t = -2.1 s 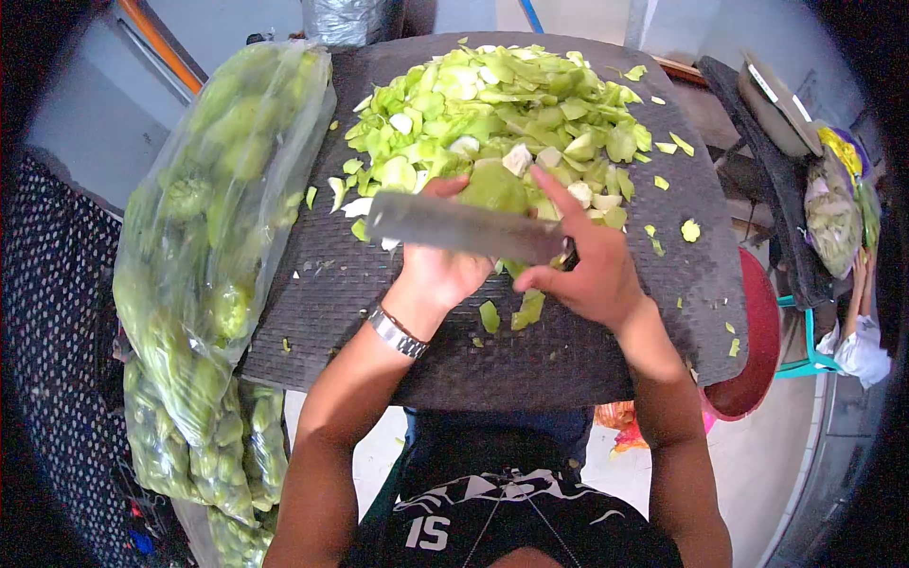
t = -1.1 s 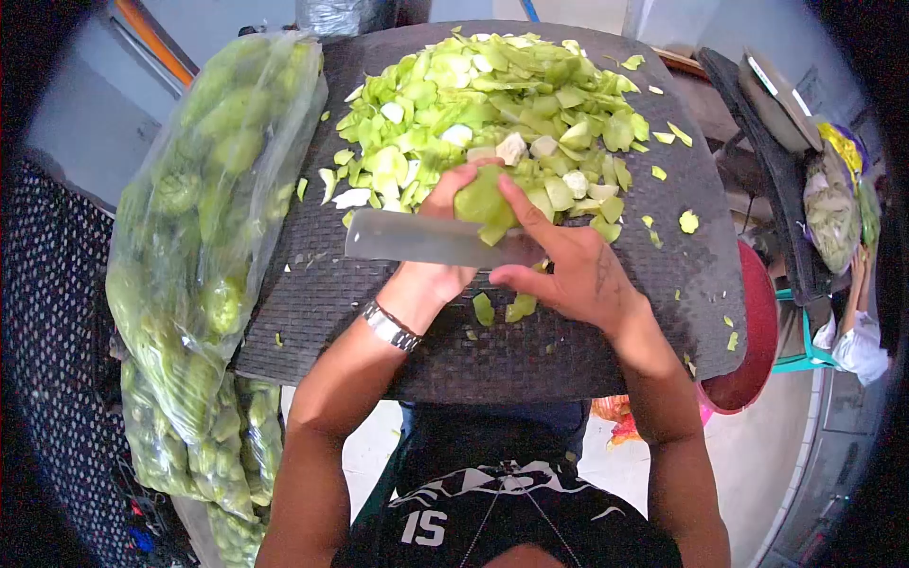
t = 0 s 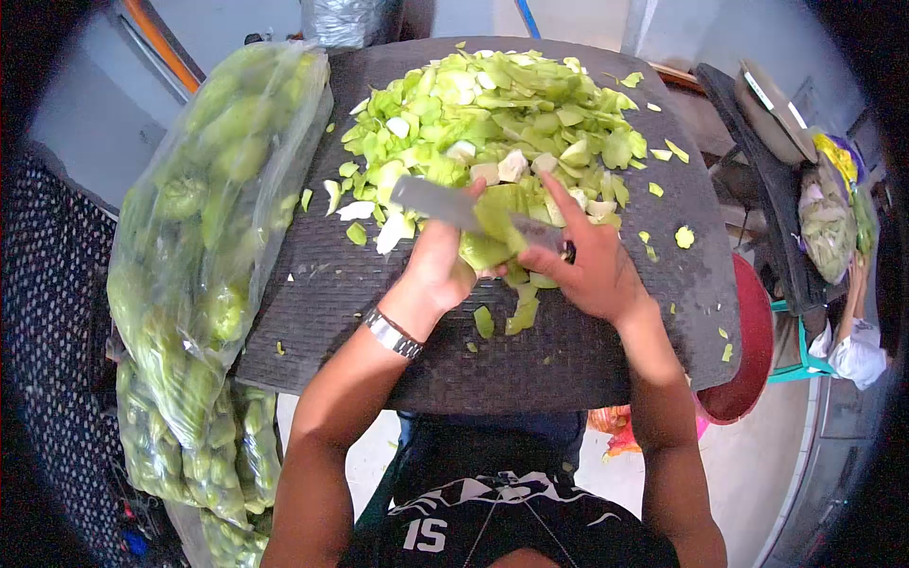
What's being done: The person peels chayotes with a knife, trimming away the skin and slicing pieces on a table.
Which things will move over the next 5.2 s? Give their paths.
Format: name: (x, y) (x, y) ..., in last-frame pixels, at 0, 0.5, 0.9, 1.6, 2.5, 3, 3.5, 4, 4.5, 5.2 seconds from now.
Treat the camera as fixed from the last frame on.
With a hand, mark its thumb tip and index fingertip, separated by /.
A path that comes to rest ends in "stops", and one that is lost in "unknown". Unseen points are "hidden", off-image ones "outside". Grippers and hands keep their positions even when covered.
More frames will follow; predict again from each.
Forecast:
wide-bladed kitchen knife: (486, 219) (472, 249) (519, 174) (475, 248) (496, 179) (471, 216) (462, 240) (465, 235) (489, 201) (489, 211)
green chayote: (491, 230) (502, 225) (492, 231) (500, 226) (485, 224) (488, 204) (490, 214) (496, 213) (487, 232) (504, 246)
left hand: (470, 186)/(506, 191) (475, 197)/(506, 198) (483, 181)/(517, 199) (481, 196)/(510, 202) (471, 181)/(499, 188) (457, 174)/(495, 176) (470, 180)/(506, 186) (475, 180)/(505, 187) (474, 181)/(504, 192) (490, 193)/(515, 200)
right hand: (523, 254)/(551, 171) (514, 278)/(536, 186) (554, 220)/(566, 173) (515, 280)/(536, 180) (543, 225)/(553, 176) (507, 262)/(539, 174) (500, 281)/(527, 188) (505, 275)/(528, 187) (524, 247)/(549, 187) (526, 256)/(546, 193)

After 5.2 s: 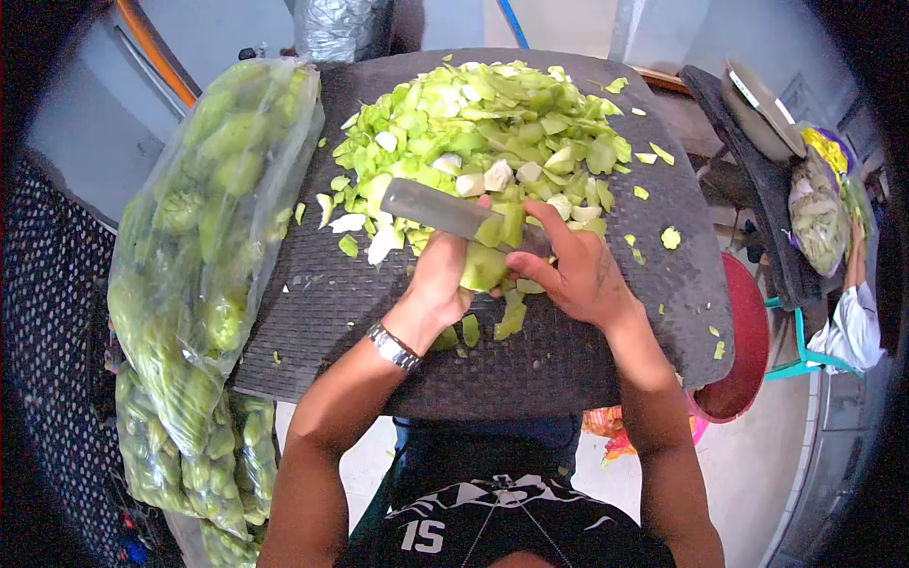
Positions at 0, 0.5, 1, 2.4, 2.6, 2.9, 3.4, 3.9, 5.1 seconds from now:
wide-bladed kitchen knife: (472, 220) (508, 166) (513, 155) (524, 178) (525, 164) (441, 257) (433, 273) (448, 249) (468, 233)
green chayote: (489, 253) (479, 226) (472, 219) (429, 205) (418, 204) (469, 228) (468, 235) (474, 230) (479, 252)
left hand: (474, 203)/(499, 208) (463, 187)/(498, 199) (482, 214)/(489, 189) (401, 169)/(432, 162) (391, 172)/(424, 175) (437, 194)/(472, 194) (437, 199)/(464, 194) (446, 192)/(484, 197) (462, 200)/(493, 202)
right hand: (508, 262)/(527, 201) (548, 212)/(558, 199) (551, 205)/(560, 205) (557, 210)/(583, 194) (542, 216)/(571, 192) (474, 303)/(497, 205) (469, 306)/(492, 206) (481, 289)/(503, 198) (505, 278)/(519, 198)

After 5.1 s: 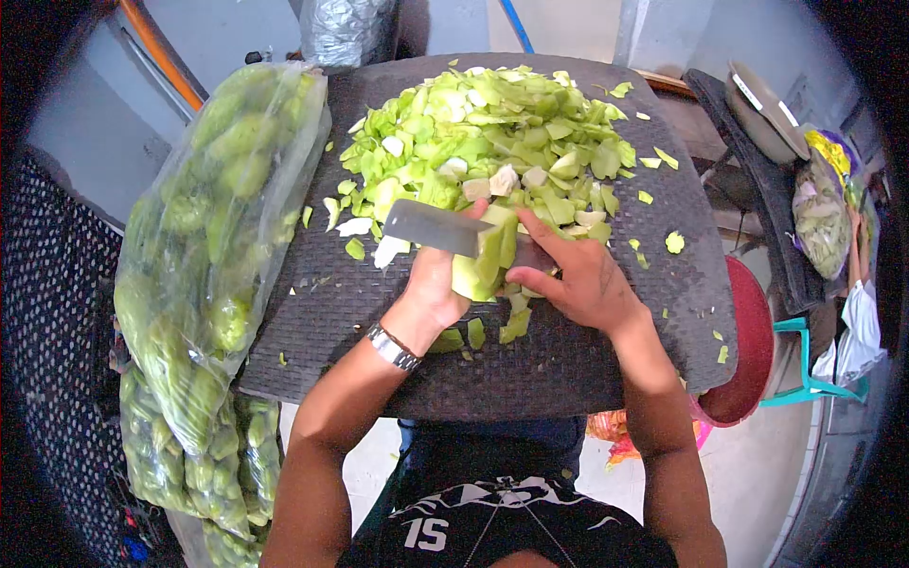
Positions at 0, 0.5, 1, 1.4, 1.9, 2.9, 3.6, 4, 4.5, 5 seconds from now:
wide-bladed kitchen knife: (473, 237) (480, 194) (476, 206) (446, 268) (444, 287) (524, 181) (441, 280) (452, 255) (445, 261) (459, 232)
green chayote: (484, 256) (489, 255) (469, 240) (480, 236) (476, 243) (464, 228) (476, 244) (489, 234) (485, 235) (486, 244)
left hand: (467, 204)/(498, 207) (468, 204)/(504, 211) (441, 199)/(474, 202) (455, 194)/(500, 196) (459, 191)/(502, 199) (442, 183)/(480, 190) (462, 206)/(493, 204) (468, 208)/(497, 207) (455, 208)/(479, 200) (461, 207)/(486, 204)
right hand: (510, 282)/(524, 203) (522, 247)/(522, 201) (503, 260)/(530, 197) (481, 307)/(503, 211) (479, 317)/(501, 212) (540, 222)/(530, 226) (477, 311)/(500, 212) (494, 291)/(520, 201) (482, 300)/(520, 204) (496, 279)/(533, 197)

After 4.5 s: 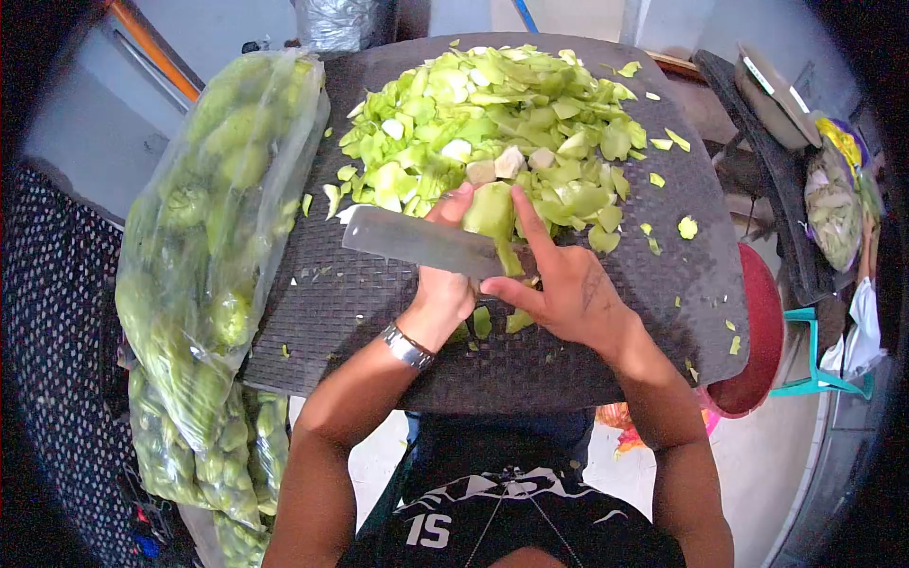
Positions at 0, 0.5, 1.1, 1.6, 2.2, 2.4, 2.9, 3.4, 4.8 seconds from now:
wide-bladed kitchen knife: (447, 248) (462, 218) (535, 151) (450, 249) (449, 261) (480, 207) (483, 203) (452, 265) (445, 279)
green chayote: (490, 220) (491, 230) (485, 235) (484, 218) (486, 223) (495, 256) (493, 253) (486, 223) (480, 227)
left hand: (457, 192)/(483, 183) (464, 191)/(491, 187) (458, 187)/(500, 189) (455, 185)/(490, 187) (461, 195)/(491, 196) (464, 201)/(491, 196) (467, 195)/(498, 195) (461, 191)/(483, 193) (462, 182)/(495, 199)
right hand: (488, 290)/(527, 188) (502, 267)/(540, 180) (556, 203)/(545, 212) (490, 289)/(527, 188) (489, 294)/(524, 199) (513, 260)/(551, 176) (521, 252)/(555, 178) (493, 295)/(529, 204) (484, 308)/(512, 199)

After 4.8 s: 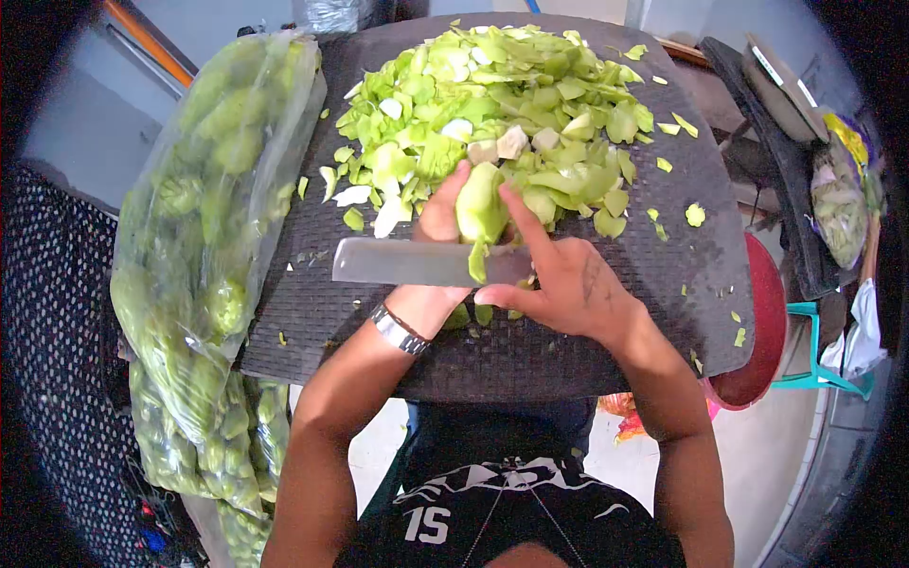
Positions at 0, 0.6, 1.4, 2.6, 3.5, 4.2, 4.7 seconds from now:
wide-bladed kitchen knife: (445, 264) (453, 249) (456, 241) (458, 249) (455, 255) (481, 220) (494, 200)
left hand: (462, 162)/(497, 180) (468, 170)/(503, 168) (467, 159)/(509, 166) (471, 167)/(511, 169) (471, 163)/(522, 171) (474, 168)/(511, 169) (442, 160)/(467, 158)
right hand: (485, 294)/(515, 180) (496, 286)/(486, 209) (502, 277)/(528, 176) (504, 286)/(522, 170) (501, 286)/(531, 172) (521, 251)/(554, 163) (529, 237)/(569, 165)

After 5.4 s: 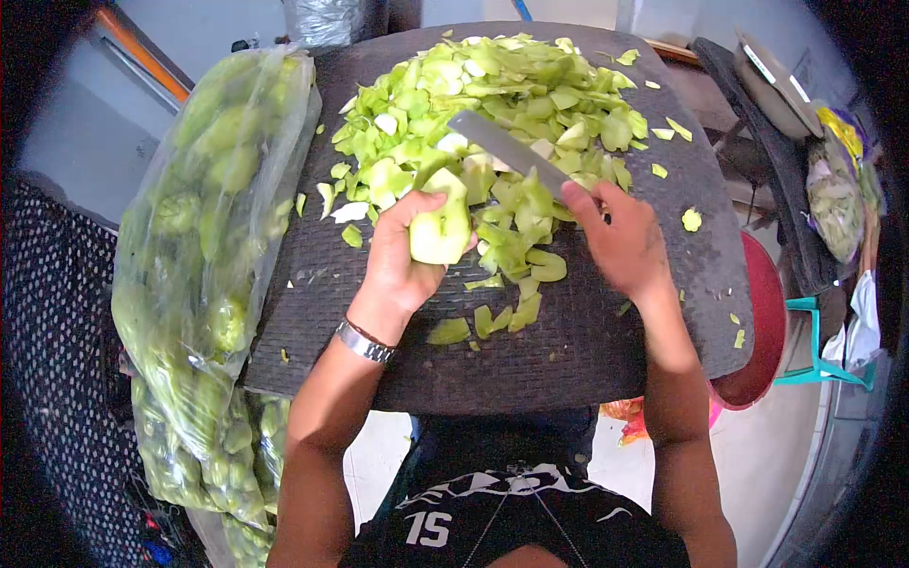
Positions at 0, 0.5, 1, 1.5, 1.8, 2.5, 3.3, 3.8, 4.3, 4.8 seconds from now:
wide-bladed kitchen knife: (528, 163) (566, 138) (517, 172) (453, 264) (445, 270) (501, 210) (436, 278) (434, 284) (500, 220) (534, 162)
green chayote: (440, 220) (449, 225) (498, 267) (465, 217) (473, 220) (456, 240) (450, 225) (459, 231) (445, 234) (463, 234)
left hand: (434, 189)/(450, 187) (431, 183)/(472, 187) (509, 281)/(525, 200) (432, 185)/(479, 187) (439, 187)/(487, 191) (436, 187)/(480, 194) (425, 186)/(466, 204) (438, 195)/(472, 208) (428, 184)/(459, 189) (447, 192)/(488, 206)
right hand: (565, 193)/(591, 208) (600, 169)/(621, 202) (559, 219)/(588, 180) (494, 295)/(523, 194) (484, 303)/(514, 199) (537, 237)/(588, 192) (468, 310)/(500, 243) (470, 310)/(502, 254) (535, 246)/(573, 228) (569, 201)/(595, 209)

